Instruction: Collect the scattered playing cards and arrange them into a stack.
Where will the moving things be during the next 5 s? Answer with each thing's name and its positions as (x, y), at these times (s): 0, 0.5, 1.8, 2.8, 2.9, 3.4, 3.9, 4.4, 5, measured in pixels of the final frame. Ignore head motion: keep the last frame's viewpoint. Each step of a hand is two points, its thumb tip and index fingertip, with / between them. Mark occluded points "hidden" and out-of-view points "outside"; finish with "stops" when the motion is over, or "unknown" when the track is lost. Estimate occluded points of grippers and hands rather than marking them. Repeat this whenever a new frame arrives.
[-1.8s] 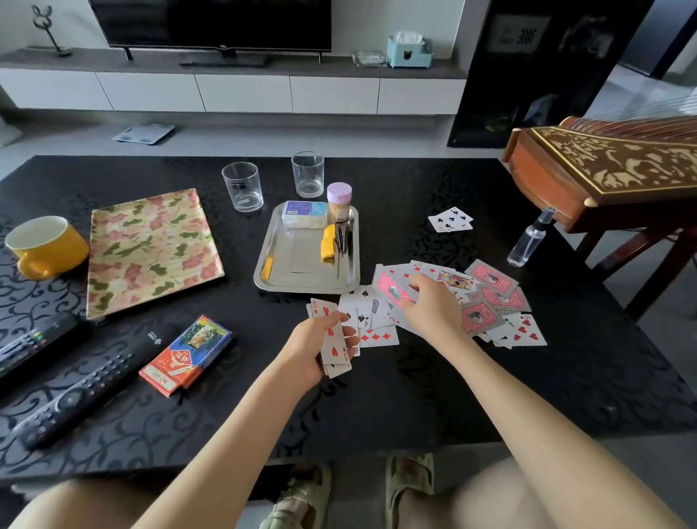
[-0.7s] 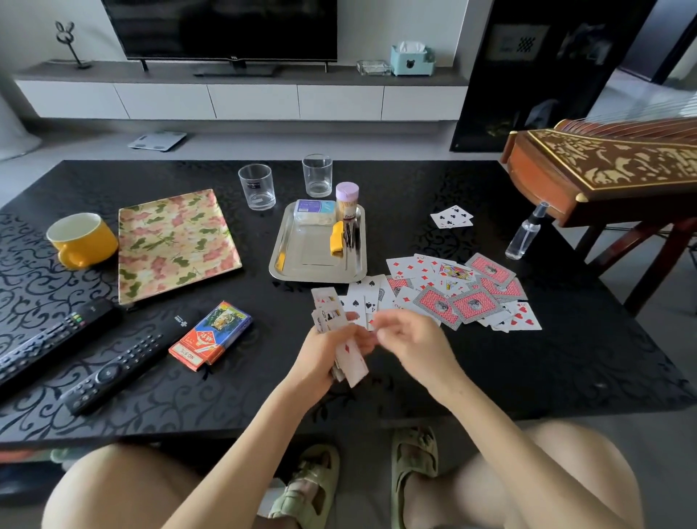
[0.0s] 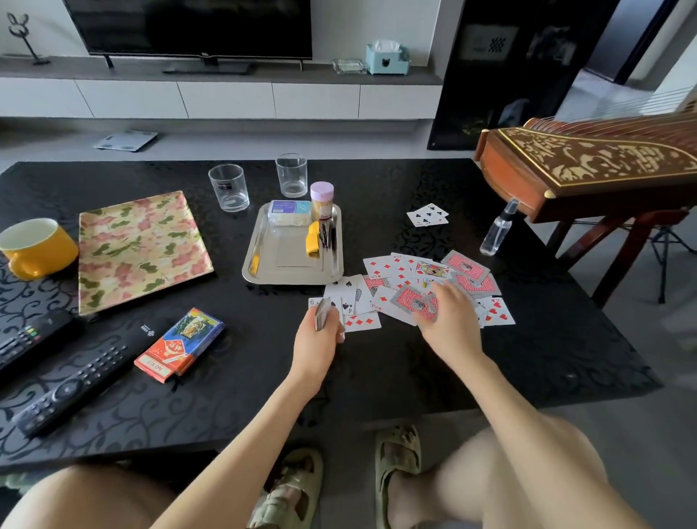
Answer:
stack of playing cards: (325, 316) (320, 316) (412, 311) (389, 307) (390, 308) (400, 320) (370, 327) (377, 344) (364, 328)
left hand: (333, 309)/(340, 317) (331, 294)/(336, 297) (421, 291)/(433, 298) (403, 295)/(411, 295) (405, 295)/(412, 296) (413, 280)/(421, 309) (383, 323)/(396, 316) (388, 353)/(376, 308) (375, 321)/(382, 312)
right hand: (412, 309)/(432, 279) (408, 325)/(421, 312) (437, 270)/(440, 266) (473, 313)/(465, 283) (471, 310)/(474, 292) (398, 326)/(405, 332) (375, 345)/(379, 314) (373, 357)/(370, 330) (441, 311)/(452, 306)

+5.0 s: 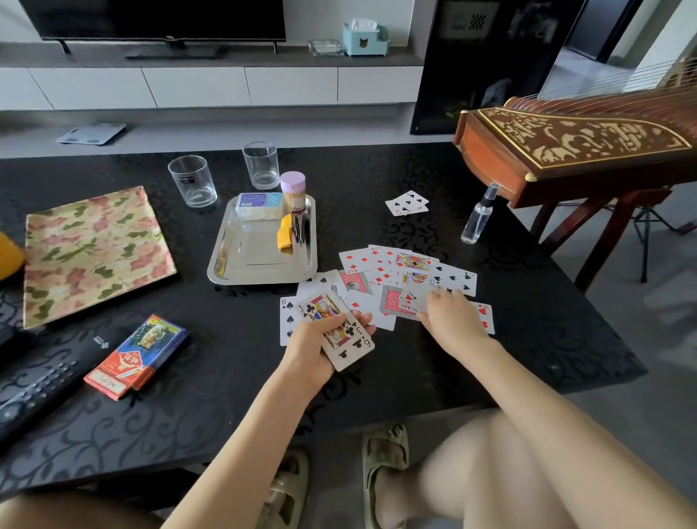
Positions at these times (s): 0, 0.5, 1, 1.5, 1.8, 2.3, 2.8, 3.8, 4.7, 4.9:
stack of playing cards: (338, 329) (347, 330) (352, 334) (332, 330) (311, 333) (320, 345) (303, 344) (314, 354) (236, 342) (236, 342)
left hand: (348, 321)/(356, 310) (360, 316)/(350, 291) (355, 295)/(353, 297) (334, 305)/(332, 288) (316, 309)/(310, 288) (326, 321)/(322, 302) (312, 297)/(313, 303) (333, 353)/(319, 332) (284, 320)/(287, 307) (291, 323)/(298, 313)
right hand: (421, 305)/(432, 299) (424, 311)/(432, 304) (445, 288)/(443, 273) (376, 313)/(385, 285) (384, 388)/(380, 354) (395, 413)/(391, 401) (376, 340)/(370, 328) (323, 350)/(307, 350) (314, 307)/(338, 287) (313, 314)/(323, 307)

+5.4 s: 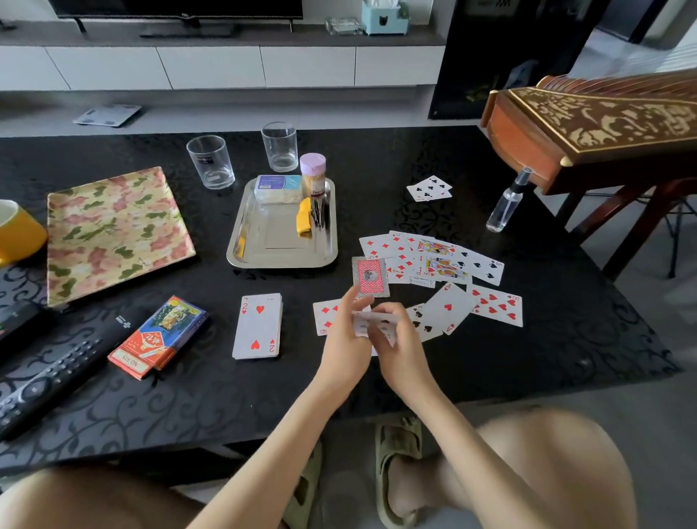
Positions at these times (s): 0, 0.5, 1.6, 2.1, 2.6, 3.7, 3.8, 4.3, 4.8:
small bunch of playing cards: (374, 324) (455, 313) (490, 312) (472, 315) (366, 365) (433, 254) (438, 256) (429, 273) (429, 269)
left hand: (361, 340)/(364, 283) (363, 343)/(350, 293) (393, 339)/(395, 334) (370, 334)/(365, 329) (309, 309)/(313, 308) (396, 278)/(399, 272) (401, 276)/(404, 269) unknown
right hand: (364, 324)/(363, 310) (455, 321)/(454, 312) (489, 316)/(490, 298) (459, 306)/(455, 300) (367, 361)/(379, 339) (439, 262)/(435, 237) (436, 264)/(440, 246) (421, 260)/(443, 251) (412, 278)/(433, 274)

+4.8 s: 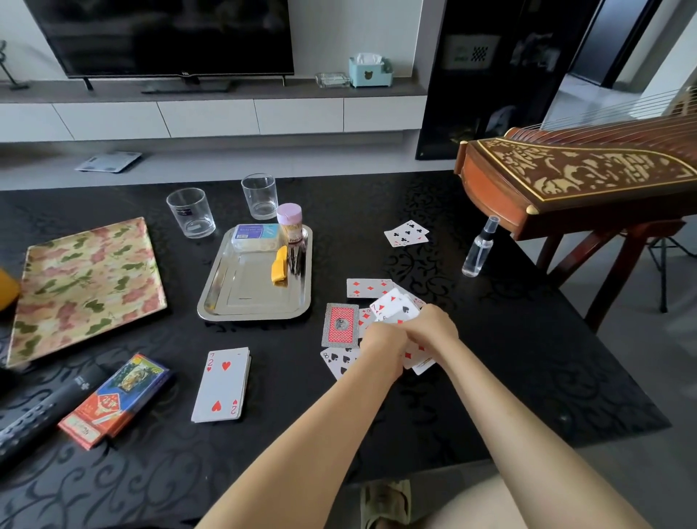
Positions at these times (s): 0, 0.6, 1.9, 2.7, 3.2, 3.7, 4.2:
small bunch of playing cards: (401, 319) (417, 321) (468, 373) (456, 384) (432, 334) (324, 309) (329, 321)
right hand: (383, 329)/(407, 322) (437, 342)/(441, 333) (492, 359)/(509, 388) (492, 360)/(475, 355) (444, 353)/(443, 348) (382, 287)/(403, 273) (394, 295)/(393, 299)

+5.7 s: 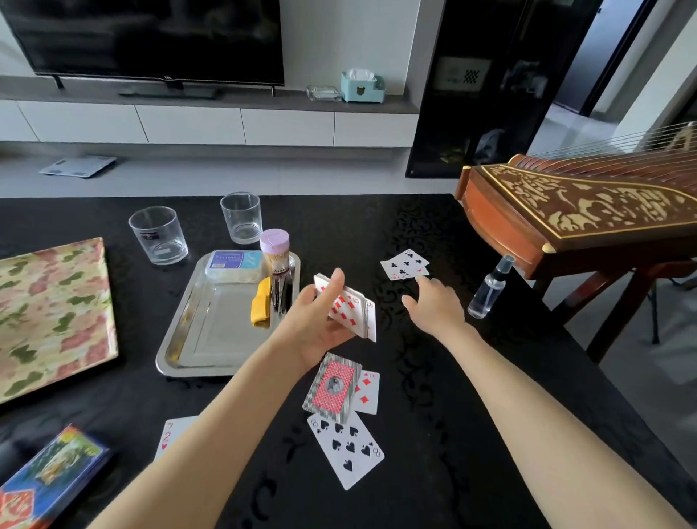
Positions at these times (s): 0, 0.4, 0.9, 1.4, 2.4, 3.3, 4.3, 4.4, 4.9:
small bunch of playing cards: (346, 308) (320, 315) (312, 389) (294, 512) (242, 525) (233, 509) outside outside outside
few overlapping club cards: (405, 265) (395, 279) (421, 492) outside hidden hidden hidden hidden hidden
ten of spades card: (346, 447) (346, 447) (346, 447) (346, 447) (333, 508) hidden hidden hidden hidden
red-backed playing card: (333, 386) (333, 386) (333, 386) (333, 386) (333, 386) (309, 455) hidden hidden hidden
diamonds playing card: (367, 392) (367, 392) (367, 392) (367, 392) (367, 392) (347, 434) (321, 445) (312, 509) hidden
left hand: (345, 273)/(342, 286) (321, 281)/(315, 288) (318, 357)/(312, 366) (297, 468)/(320, 452) (249, 464)/(266, 449) (236, 450)/(239, 425) (236, 483)/(242, 457) (233, 476)/(233, 473) (209, 489)/(251, 505)
right hand: (406, 296)/(418, 282) (393, 298)/(393, 282) outside/(421, 508) (424, 517)/(417, 521) outside outside/(313, 464) outside/(323, 445) outside/(325, 519) outside

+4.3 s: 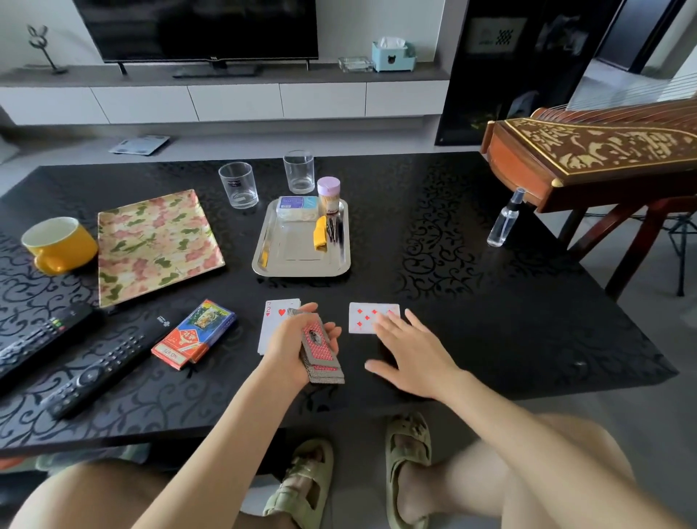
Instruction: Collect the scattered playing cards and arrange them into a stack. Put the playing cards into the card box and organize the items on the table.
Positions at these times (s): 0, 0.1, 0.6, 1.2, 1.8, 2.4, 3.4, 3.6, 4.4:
stack of playing cards: (277, 322) (277, 322) (277, 322) (277, 322) (277, 322) (280, 328) (308, 336) (321, 336) (329, 334)
small bunch of playing cards: (318, 349) (313, 353) (321, 359) (307, 330) (280, 301) hidden hidden hidden hidden
diamonds playing card: (372, 317) (368, 354) hidden hidden hidden hidden hidden hidden hidden
left hand: (324, 320)/(325, 309) (322, 314)/(320, 318) (314, 309)/(335, 328) (298, 287)/(306, 284) (234, 310)/(245, 313) (257, 334)/(273, 332) (299, 319)/(308, 317) (297, 318)/(306, 316) (233, 325)/(218, 295)
right hand: (365, 357)/(375, 317) (371, 407)/(378, 360) (331, 354)/(334, 356) (320, 330)/(318, 329) (304, 309)/(298, 301) (293, 307)/(305, 320) (303, 339)/(297, 318) (323, 347)/(325, 308) (343, 337)/(343, 324)

